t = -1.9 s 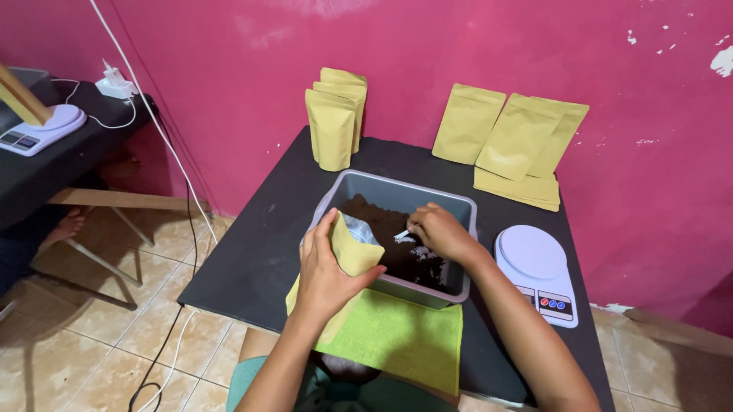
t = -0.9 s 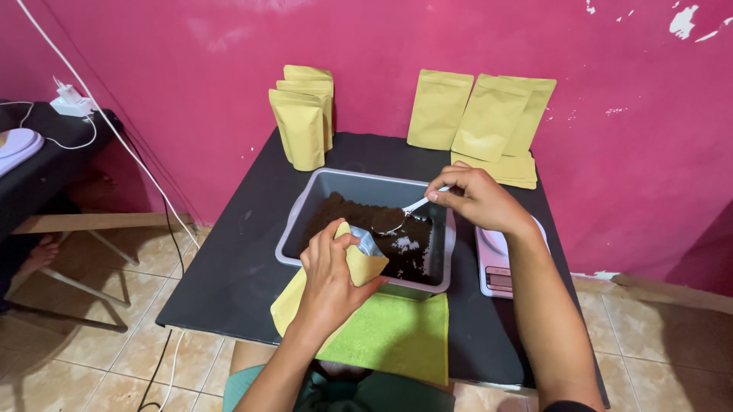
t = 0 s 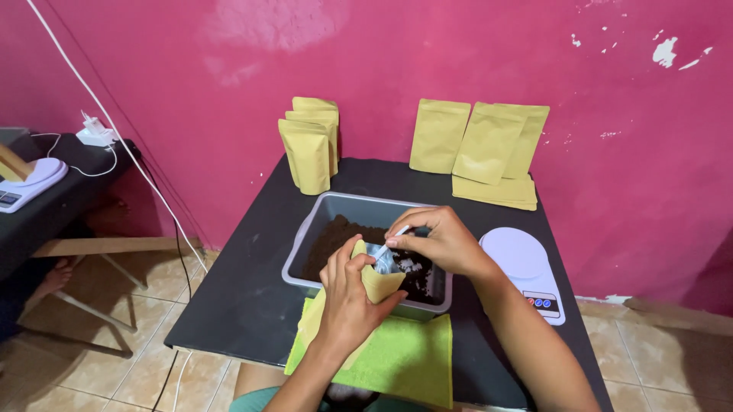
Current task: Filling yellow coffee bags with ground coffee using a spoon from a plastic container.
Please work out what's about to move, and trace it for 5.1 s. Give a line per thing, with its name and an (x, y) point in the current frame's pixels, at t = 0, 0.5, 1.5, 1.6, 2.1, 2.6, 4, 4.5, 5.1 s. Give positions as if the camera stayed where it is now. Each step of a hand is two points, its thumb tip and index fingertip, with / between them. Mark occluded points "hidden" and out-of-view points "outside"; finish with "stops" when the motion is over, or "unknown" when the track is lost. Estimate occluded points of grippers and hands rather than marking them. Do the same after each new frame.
open yellow coffee bag: (373, 286) (371, 282) (339, 296) (339, 296) (333, 291) (356, 291) (363, 286) (341, 288) (310, 301)
white plastic spoon: (387, 245) (388, 242) (382, 247) (400, 241) (383, 249) (417, 212) (379, 253) (426, 194) (397, 226)
left hand: (402, 294)/(373, 260) (401, 289)/(373, 255) (373, 292)/(320, 265) (372, 292)/(318, 266) (367, 288)/(311, 263) (389, 288)/(347, 254) (398, 286)/(359, 263) (369, 284)/(327, 262) (351, 304)/(278, 284)
right hand: (396, 247)/(391, 245) (393, 230)/(394, 227) (397, 238)/(392, 235) (407, 234)/(405, 235) (396, 237)/(390, 237) (439, 196)/(435, 193) (393, 246)/(390, 240) (458, 182)/(454, 178) (410, 215)/(413, 212)

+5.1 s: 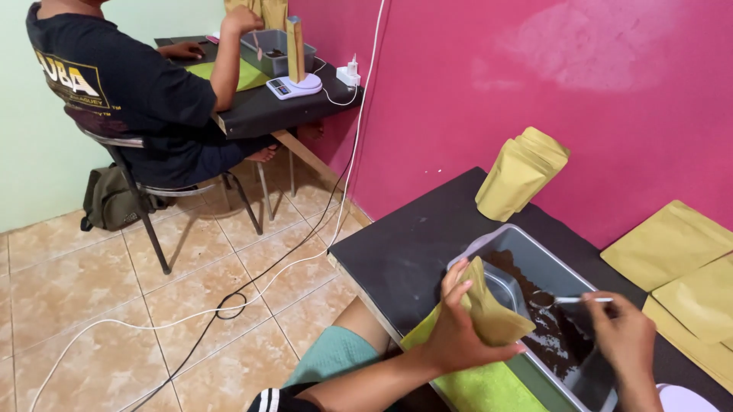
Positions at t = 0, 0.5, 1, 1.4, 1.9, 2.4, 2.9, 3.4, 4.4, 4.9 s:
open yellow coffee bag: (487, 315) (493, 319) (493, 318) (496, 320) (502, 314) (482, 315) (483, 317) (480, 315) (480, 315) (486, 308)
white plastic spoon: (564, 300) (559, 303) (556, 303) (558, 304) (585, 299) (570, 302) (596, 324) (551, 313) (541, 302) (538, 303)
left hand: (518, 345)/(474, 282) (501, 362)/(471, 299) (503, 364)/(473, 299) (503, 363)/(474, 299) (509, 363)/(479, 298) (503, 366)/(462, 301) (505, 365)/(466, 303) (501, 362)/(466, 304) (498, 360)/(461, 302) (498, 354)/(466, 295)
right hand: (590, 300)/(593, 299) (576, 305)/(582, 301) (575, 303)/(578, 300) (577, 304)/(580, 302) (599, 300)/(608, 295) (593, 308)/(588, 302) (612, 320)/(609, 321) (573, 312)/(562, 311) (552, 303)/(548, 301) (560, 296)/(551, 298)

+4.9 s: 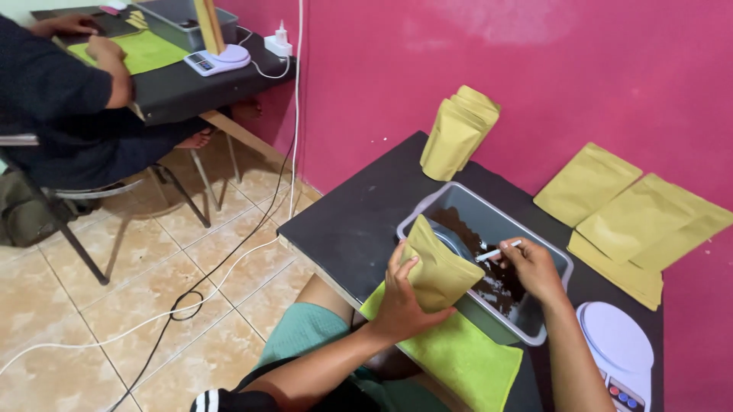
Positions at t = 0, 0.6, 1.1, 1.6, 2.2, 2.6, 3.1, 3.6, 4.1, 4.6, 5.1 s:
open yellow coffee bag: (439, 268) (444, 269) (446, 268) (443, 268) (443, 269) (445, 268) (443, 273) (453, 275) (479, 274) stops
white plastic spoon: (488, 255) (502, 257) (509, 255) (505, 258) (505, 258) (505, 258) (496, 260) (520, 252) (558, 250) (561, 235) (539, 242)
left hand: (454, 308)/(418, 258) (454, 303)/(420, 258) (456, 306)/(421, 259) (455, 309)/(421, 261) (456, 309)/(421, 261) (455, 309)/(422, 261) (460, 315)/(423, 262) (487, 316)/(438, 245) (505, 294)/(486, 261) stops
right hand: (506, 246)/(498, 249) (515, 246)/(510, 255) (523, 249)/(516, 252) (523, 251)/(517, 253) (522, 251)/(516, 254) (522, 253)/(518, 253) (514, 255)/(509, 256) (550, 245)/(544, 246) (595, 250)/(588, 249) (604, 225)/(596, 227) (576, 229)/(569, 231)

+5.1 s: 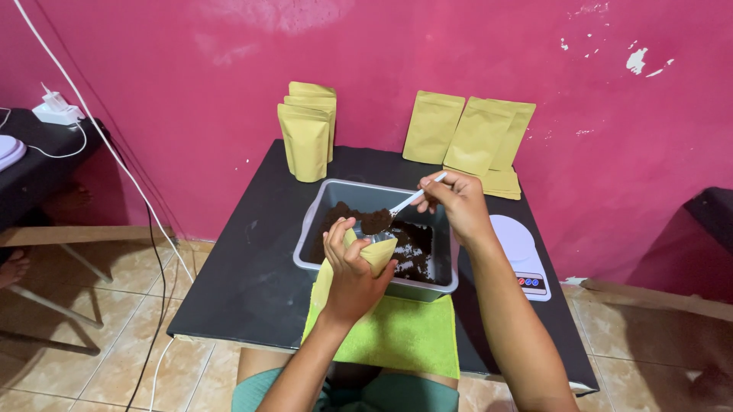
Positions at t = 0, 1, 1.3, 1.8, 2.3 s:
open yellow coffee bag: (369, 261) (347, 275) (349, 271) (345, 278) (336, 291)
white plastic spoon: (402, 205) (358, 235) (379, 233) (427, 207) (416, 225)
left hand: (396, 258)/(368, 242) (371, 317)/(313, 279) (371, 318)/(313, 276) (368, 321)/(315, 278) (368, 326)/(302, 288)
right hand: (423, 182)/(420, 185) (374, 232)/(371, 231) (401, 222)/(397, 221) (458, 208)/(453, 206) (430, 219)/(432, 219)

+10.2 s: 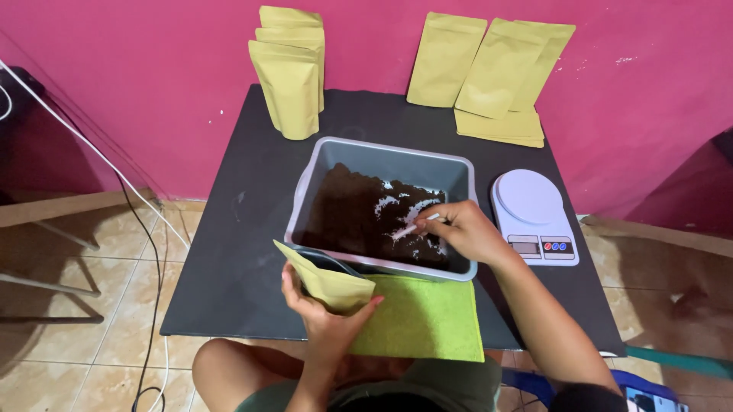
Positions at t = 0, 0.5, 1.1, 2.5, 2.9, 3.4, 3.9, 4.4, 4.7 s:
open yellow coffee bag: (329, 282) (350, 242) (333, 258) (355, 239) (383, 242) (385, 240) (387, 240) stops
white plastic spoon: (409, 230) (414, 206) (413, 197) (418, 180) (453, 154) (450, 164) (407, 206) (421, 203) (437, 190)
gray plastic container of ground coffee: (385, 207) (392, 192) stops
green cloth: (399, 317) (399, 317) (397, 307) (392, 289) stops
left hand: (378, 299)/(288, 270) (393, 271)/(311, 237) (437, 337)/(419, 298) (401, 251)/(355, 177) (422, 257)/(388, 210) (419, 245)/(388, 204) (428, 242)/(390, 208) (436, 240)/(389, 208) (435, 240)/(381, 203)
right hand: (424, 224)/(415, 225) (429, 200)/(423, 198) (427, 188)/(426, 192) (438, 164)/(431, 164) (481, 137)/(477, 137) (477, 143)/(472, 144) (424, 202)/(416, 196) (435, 205)/(432, 202) (458, 174)/(454, 172)

